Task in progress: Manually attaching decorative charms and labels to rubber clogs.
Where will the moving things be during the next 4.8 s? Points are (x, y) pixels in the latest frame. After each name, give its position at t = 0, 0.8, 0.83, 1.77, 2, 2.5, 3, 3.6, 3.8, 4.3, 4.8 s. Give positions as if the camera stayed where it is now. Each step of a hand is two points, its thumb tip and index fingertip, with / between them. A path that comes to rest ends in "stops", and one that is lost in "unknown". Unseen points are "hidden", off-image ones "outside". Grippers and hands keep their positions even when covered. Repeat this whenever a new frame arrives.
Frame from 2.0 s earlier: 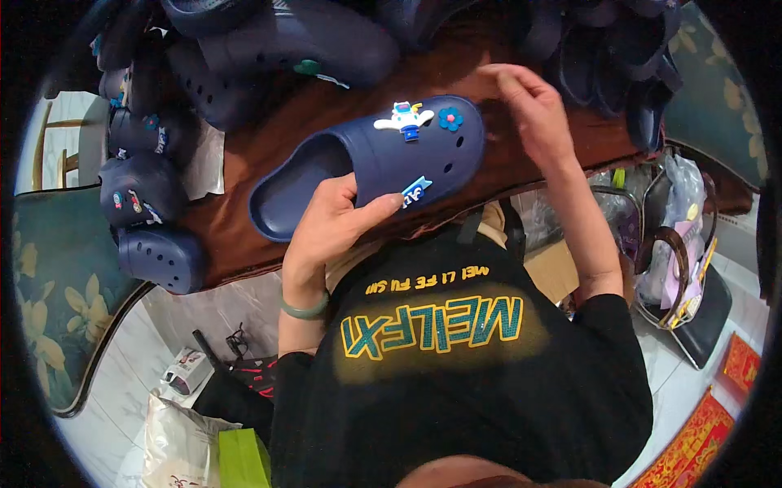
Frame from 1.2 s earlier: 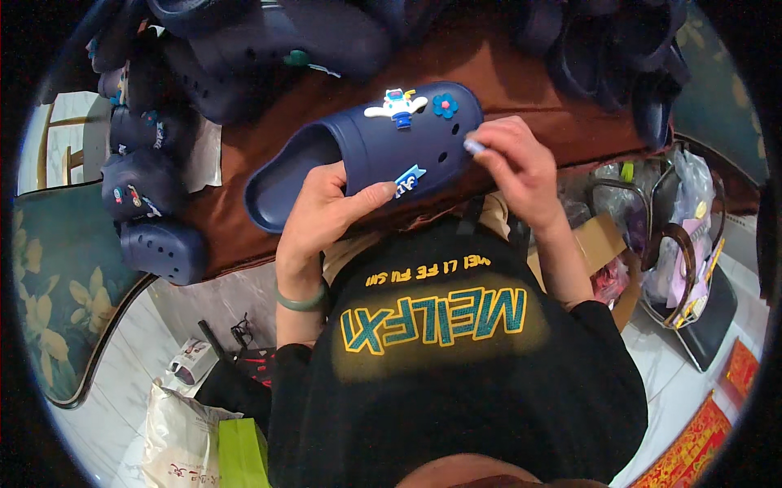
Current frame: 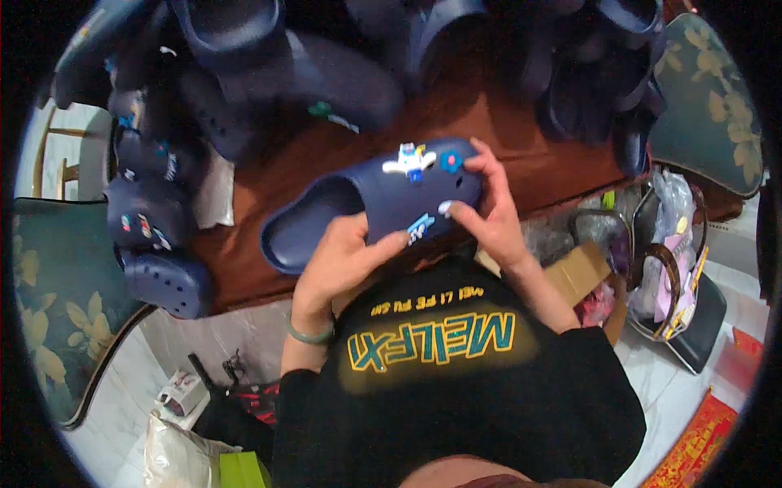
navy clog with blue lettering label: (373, 203) (477, 141) (489, 109) hidden hidden hidden hidden hidden hidden hidden hidden
small lilac charm: (446, 209) (509, 147) (523, 102) hidden hidden hidden hidden hidden hidden hidden hidden
navy clog with two flower charms: (633, 138) (633, 138) (633, 138) (633, 138) (633, 138) (619, 140) (638, 192) (477, 124) (438, 192) (411, 212) (411, 211)
white cartoon dog charm: hidden hidden hidden hidden hidden hidden (637, 164) (414, 114) (401, 164) (399, 178) (401, 172)
blue flower charm: hidden hidden hidden hidden hidden hidden (657, 154) (454, 67) (458, 148) (449, 170) (453, 161)
blue flower charm: hidden hidden hidden hidden hidden hidden hidden (476, 195) (445, 243) (433, 246) (440, 239)
swirl lollipop charm: hidden hidden hidden hidden hidden hidden (670, 159) (494, 68) (493, 158) (477, 180) (482, 173)
green planet charm: hidden hidden hidden hidden hidden hidden (670, 181) (499, 132) (479, 201) (464, 213) (469, 207)
left hand: (403, 239)/(407, 222) (445, 208)/(439, 152) (454, 169)/(441, 115) unknown
right hand: (447, 211)/(466, 163) (478, 173)/(473, 162) (476, 173)/(472, 162) (553, 165)/(561, 158) (636, 155)/(648, 158) (629, 147)/(626, 151) (627, 220)/(632, 222) (470, 251)/(498, 184) (534, 210)/(538, 151) (481, 198)/(489, 164) (491, 195)/(498, 159)

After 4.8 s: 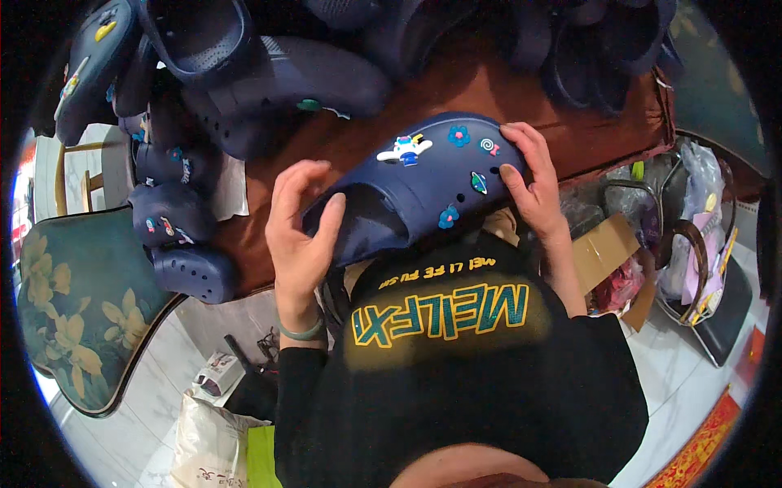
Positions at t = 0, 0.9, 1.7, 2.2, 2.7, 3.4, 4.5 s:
navy clog with two flower charms: (415, 189) (392, 200) (401, 192) (410, 191) stops
white cartoon dog charm: (404, 150) (414, 119) (462, 85) stops
blue flower charm: (458, 135) hidden hidden (484, 85) (484, 96) (484, 117) (484, 117)
green planet charm: (478, 182) (480, 184) (480, 185) (482, 185) (480, 183) (479, 183) (496, 108)
left hand: (337, 200)/(325, 166) (420, 196)/(425, 164) (422, 194)/(439, 170) (419, 198)/(437, 176) (417, 194)/(431, 170) stops
right hand: (499, 169)/(505, 131) (419, 113)/(416, 108) (452, 133)/(445, 111) (482, 92)/(476, 74) (483, 151)/(470, 117) (483, 117)/(475, 97) (495, 90)/(486, 93)

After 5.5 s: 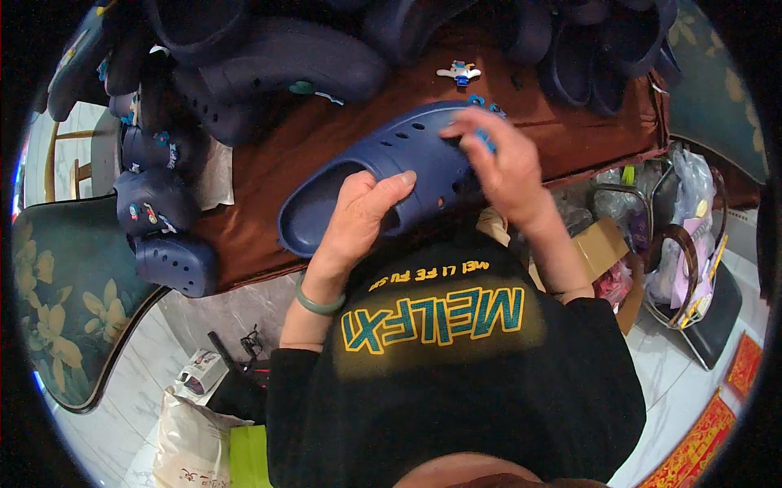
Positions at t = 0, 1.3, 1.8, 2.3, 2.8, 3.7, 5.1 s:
navy clog with two flower charms: (397, 174) (377, 187) (392, 184) (388, 168) (388, 162) (392, 161) (370, 170)
white cartoon dog charm: (459, 73) (402, 138) (401, 138) (366, 132) (380, 119) (378, 115) (356, 129)
blue flower charm: (485, 140) (500, 110) (499, 108) (499, 106) (444, 169) (429, 167) (413, 180)
left hand: (409, 175)/(428, 173) (418, 183)/(433, 181) (422, 201)/(432, 187) (376, 187)/(386, 169) (395, 169)/(408, 164) (416, 189)/(422, 161) (390, 211)/(393, 170)
right hand: (455, 145)/(460, 119) (419, 147)/(413, 127) (456, 118)/(447, 106) (504, 114)/(507, 100) (455, 175)/(451, 156) (451, 207)/(441, 172) (474, 116)/(476, 99)

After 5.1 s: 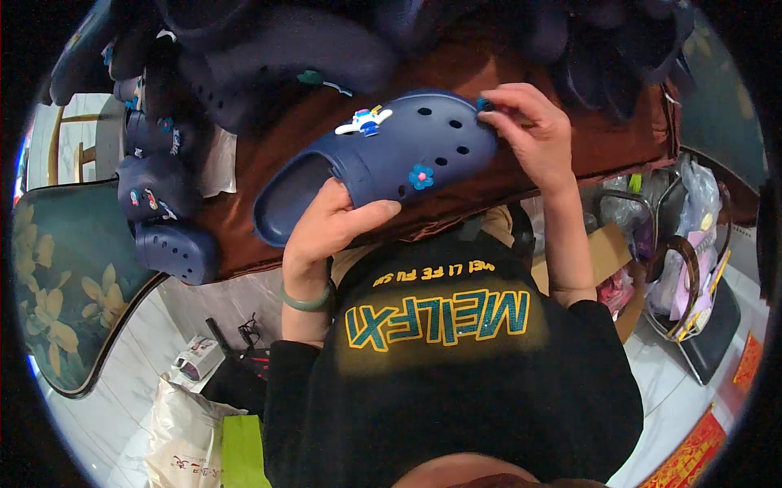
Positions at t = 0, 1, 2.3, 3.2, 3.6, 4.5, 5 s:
navy clog with two flower charms: (376, 165) (379, 165) (380, 166) (383, 167) (389, 162) (409, 146) (416, 131)
white cartoon dog charm: (364, 122) (369, 123) (366, 122) (372, 124) (375, 119) (385, 108) (408, 87)
blue flower charm: (498, 101) (498, 101) (463, 148) (469, 153) (478, 144) (506, 133) (521, 113)
blue flower charm: (420, 177) (426, 178) (424, 177) (431, 181) (434, 174) (449, 163) (473, 137)
swirl lollipop charm: (485, 104) (433, 110) (431, 109) (436, 111) (441, 106) (447, 88) (469, 75)
left hand: (395, 208)/(401, 165) (401, 212)/(409, 170) (399, 210)/(406, 165) (403, 214)/(415, 175) (404, 209)/(411, 168) (419, 193)/(420, 146) (444, 165)/(446, 137)
right hand: (486, 114)/(489, 97) (507, 94)/(500, 84) (471, 196)/(469, 161) (472, 155)/(470, 99) (524, 111)/(521, 86) (539, 96)/(540, 81) (534, 93)/(541, 75)

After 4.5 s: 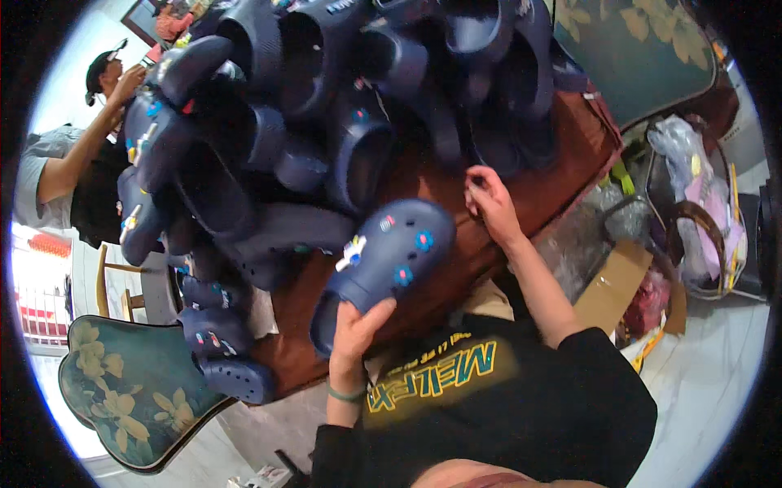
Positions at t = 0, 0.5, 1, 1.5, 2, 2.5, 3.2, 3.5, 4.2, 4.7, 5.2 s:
navy clog with two flower charms: (382, 271) (385, 259) (390, 261) (393, 264) (416, 211) (585, 186) (584, 120) stops
white cartoon dog charm: (352, 253) (364, 232) (372, 229) (375, 230) (383, 207) (566, 161) hidden hidden hidden hidden hidden
blue flower charm: (424, 242) (436, 219) (441, 220) (445, 201) (449, 180) (625, 140) hidden hidden hidden hidden hidden
blue flower charm: (402, 276) (416, 250) (425, 247) (427, 237) (430, 225) (617, 174) hidden hidden hidden hidden hidden
swirl lollipop charm: (387, 223) (401, 205) (408, 203) (412, 206) (414, 167) (592, 126) hidden hidden hidden hidden hidden
green planet charm: hidden (456, 190) (428, 205) (428, 206) (433, 164) (610, 126) hidden hidden hidden hidden hidden
navy clog with yellow round charms: hidden hidden hidden hidden outside outside outside outside outside (414, 205) (377, 269)
white and blue cartoon charm: hidden hidden hidden hidden hidden hidden hidden hidden hidden (392, 166) (365, 244)
round yellow charm: hidden hidden hidden hidden hidden hidden hidden hidden hidden (399, 126) (393, 224)
pink and blue striped charm: hidden hidden hidden hidden hidden hidden hidden hidden hidden (428, 116) (420, 230)
left hand: (392, 302)/(385, 270) (406, 277)/(404, 256) (413, 275)/(416, 259) (416, 276)/(418, 265) (419, 262)/(419, 234) (537, 299)/(550, 279) (473, 270)/(476, 260) (478, 273)/(480, 262) (480, 277)/(483, 264) (411, 277)/(371, 211) (328, 300)/(325, 283)
right hand: (470, 185)/(467, 173) (458, 190)/(459, 172) (439, 210)/(437, 204) (425, 245)/(423, 218) (456, 274)/(478, 230) (575, 232)/(603, 213) (585, 104)/(589, 97) (624, 91)/(626, 87) (437, 10)/outside (462, 307)/(450, 306) (419, 248)/(396, 214)

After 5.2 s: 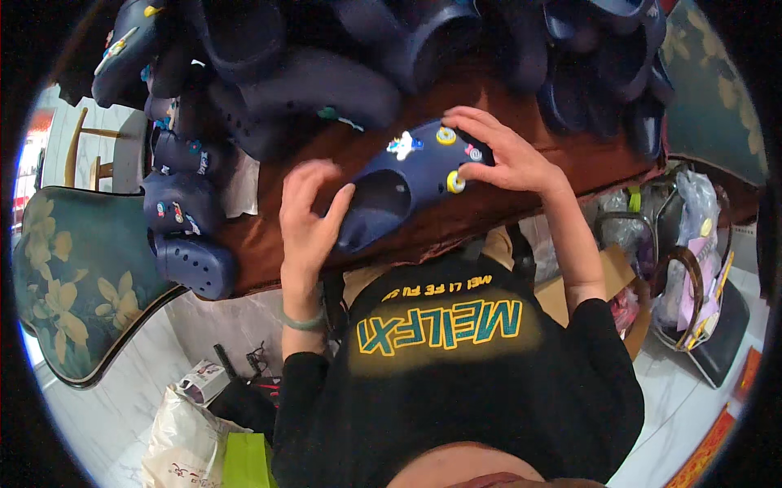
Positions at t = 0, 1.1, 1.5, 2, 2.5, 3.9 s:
navy clog with yellow round charms: (413, 177) (407, 194) (405, 194) (405, 196) (406, 201) (401, 207)
white and blue cartoon charm: (404, 145) (412, 169) (412, 167) (412, 165) (411, 167) (398, 162)
round yellow charm: (446, 134) (497, 161) (492, 164) (486, 168) hidden hidden
pink and blue striped charm: (473, 152) (479, 184) (475, 182) (482, 173) hidden hidden
left hand: (341, 196)/(343, 176) (453, 214)/(440, 221) (451, 211)/(431, 227) (453, 211)/(433, 226) (449, 213)/(435, 222) (451, 210)/(440, 212)
right hand: (464, 171)/(453, 125) (475, 202)/(467, 168) (464, 179)/(477, 173) (460, 177)/(475, 167) (423, 170)/(424, 154) (391, 157)/(413, 151)

